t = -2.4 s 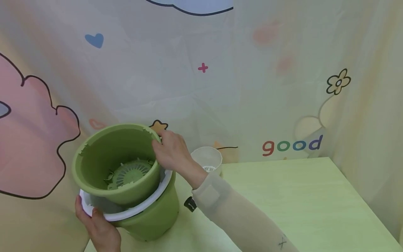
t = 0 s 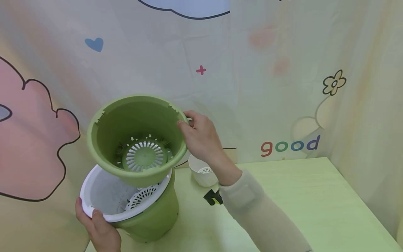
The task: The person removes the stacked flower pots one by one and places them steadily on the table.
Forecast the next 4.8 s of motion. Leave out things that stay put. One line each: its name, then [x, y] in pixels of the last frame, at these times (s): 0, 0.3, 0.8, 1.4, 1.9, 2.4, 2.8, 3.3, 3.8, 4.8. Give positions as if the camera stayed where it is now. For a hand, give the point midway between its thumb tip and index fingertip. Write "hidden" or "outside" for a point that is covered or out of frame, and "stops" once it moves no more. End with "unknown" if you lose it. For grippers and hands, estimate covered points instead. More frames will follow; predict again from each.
medium green flower pot: [139, 141] [147, 139] [161, 137] [172, 137] [179, 137] [187, 138] [193, 138] [200, 139] [204, 141] [211, 143]
right hand: [181, 118] [188, 119] [199, 119] [208, 121] [212, 122] [220, 124] [225, 124] [230, 125] [233, 126] [240, 127]

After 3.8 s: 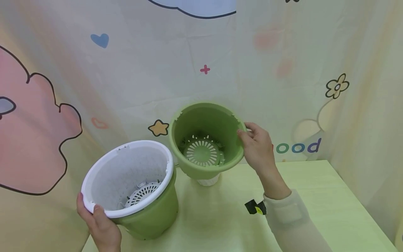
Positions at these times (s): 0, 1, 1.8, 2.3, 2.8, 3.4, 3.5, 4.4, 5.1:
medium green flower pot: [207, 141] [214, 143] [221, 145] [225, 147] [229, 149] [235, 149] [236, 149] [245, 150] [251, 152]
right hand: [237, 126] [243, 128] [249, 130] [252, 133] [256, 135] [262, 135] [263, 135] [269, 137] [275, 139]

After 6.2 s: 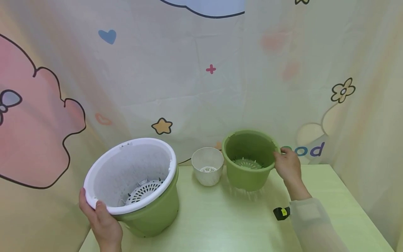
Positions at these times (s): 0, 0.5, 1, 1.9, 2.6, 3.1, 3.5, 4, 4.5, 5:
right hand: [272, 148] [269, 149] [268, 148] [268, 149] [266, 152] [268, 154] [268, 154] [269, 152] [261, 153] [233, 160]

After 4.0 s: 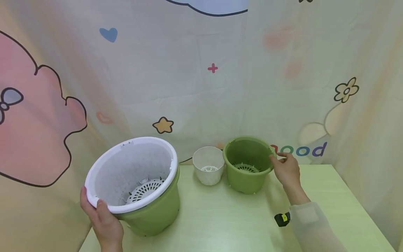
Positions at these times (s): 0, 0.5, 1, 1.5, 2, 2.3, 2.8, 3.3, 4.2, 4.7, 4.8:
large white flower pot: [132, 181] [132, 181] [132, 181] [132, 181] [132, 181] [132, 179] [133, 178] [132, 177] [130, 174] [125, 170] [124, 168]
left hand: [99, 189] [99, 189] [99, 189] [99, 189] [97, 190] [98, 189] [99, 187] [100, 187] [103, 189] [108, 192] [108, 192]
right hand: [271, 152] [262, 153] [234, 159] [190, 163] [173, 158] [170, 160] [172, 159] [173, 160] [172, 156] [170, 151] [169, 150]

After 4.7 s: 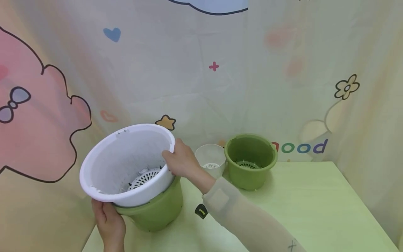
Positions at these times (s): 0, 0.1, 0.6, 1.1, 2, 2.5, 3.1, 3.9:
large white flower pot: [128, 166] [128, 165] [126, 160] [124, 155] [120, 148] [121, 143] [125, 138] [142, 131]
right hand: [172, 148] [172, 147] [172, 141] [173, 135] [175, 126] [178, 121] [184, 118] [202, 113]

